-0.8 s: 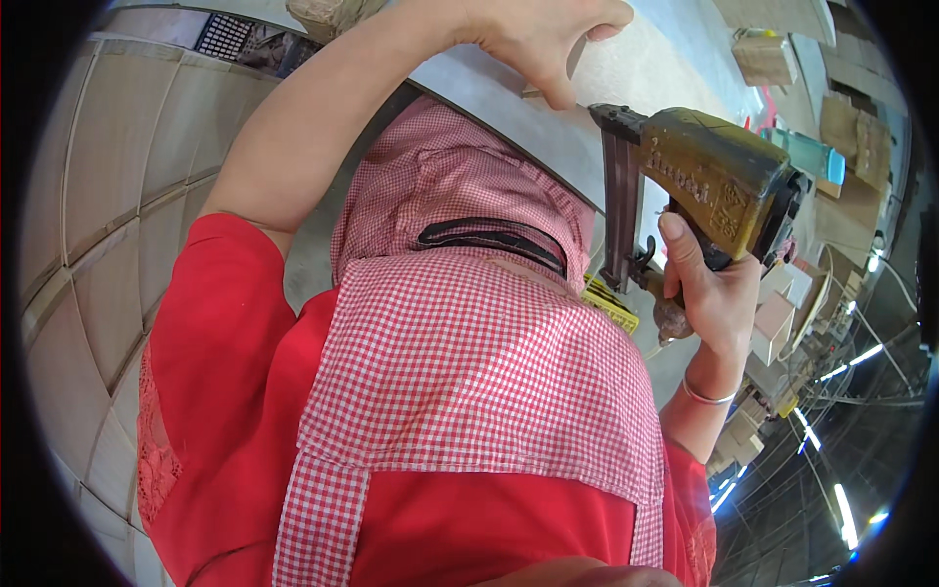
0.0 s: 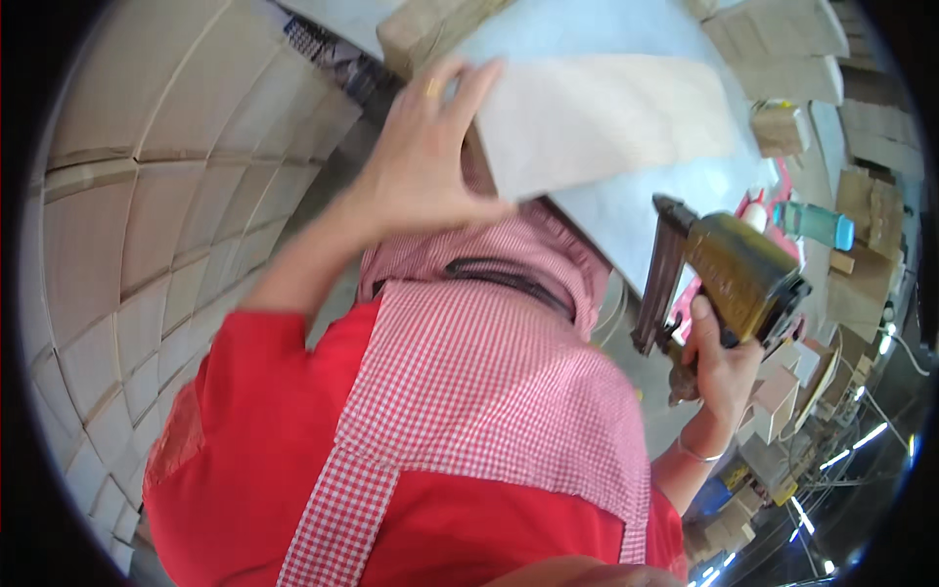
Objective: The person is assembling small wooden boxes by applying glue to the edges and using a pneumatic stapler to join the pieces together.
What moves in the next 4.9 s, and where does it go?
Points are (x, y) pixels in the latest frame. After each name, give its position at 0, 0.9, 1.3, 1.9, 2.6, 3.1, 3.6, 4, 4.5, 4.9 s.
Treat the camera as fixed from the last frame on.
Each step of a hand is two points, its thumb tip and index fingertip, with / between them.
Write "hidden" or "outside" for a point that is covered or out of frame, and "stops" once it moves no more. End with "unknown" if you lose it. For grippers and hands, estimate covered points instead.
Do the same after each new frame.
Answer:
pneumatic stapler: (726, 279) (688, 336) (710, 335) (714, 327) (743, 334) (742, 352) (733, 361) (732, 346) (725, 335) (740, 362)
long open wooden box: (602, 120) (639, 172) (643, 183) (640, 192) (648, 176) (678, 203) (667, 198) (690, 220) (690, 216) (679, 209)
left hand: (512, 203)/(505, 87) (633, 7)/outside (643, 0)/outside outside (560, 51)/(541, 25) (631, 175)/(662, 138) (594, 171)/(625, 125) (637, 228)/(666, 178) (641, 214)/(673, 175) (606, 228)/(654, 151)
right hand: (697, 299)/(702, 292) (663, 349)/(679, 341) (684, 355)/(702, 344) (688, 347)/(700, 336) (719, 342)/(730, 338) (724, 362)/(721, 365) (715, 362)/(709, 366) (711, 355)/(710, 358) (702, 345)/(704, 343) (717, 366)/(721, 364)

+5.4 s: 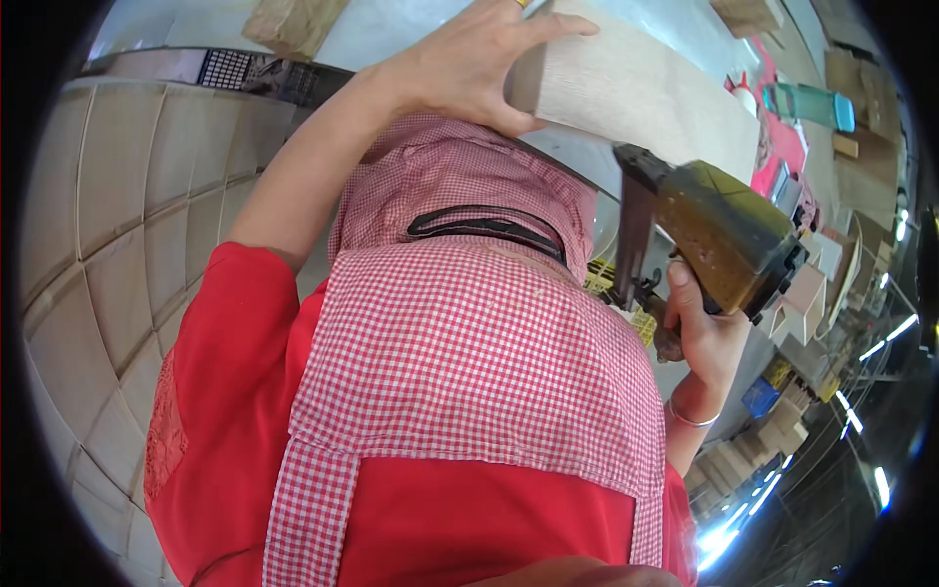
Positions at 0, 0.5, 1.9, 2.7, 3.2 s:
pneumatic stapler: (707, 235) (666, 202) (681, 105) (763, 253) (718, 219)
long open wooden box: (638, 91) (621, 86) hidden (626, 100) (499, 16)
right hand: (680, 262)/(690, 245) (626, 235)/(646, 213) (646, 141)/(663, 146) (745, 262)/(762, 256) (702, 234)/(730, 235)

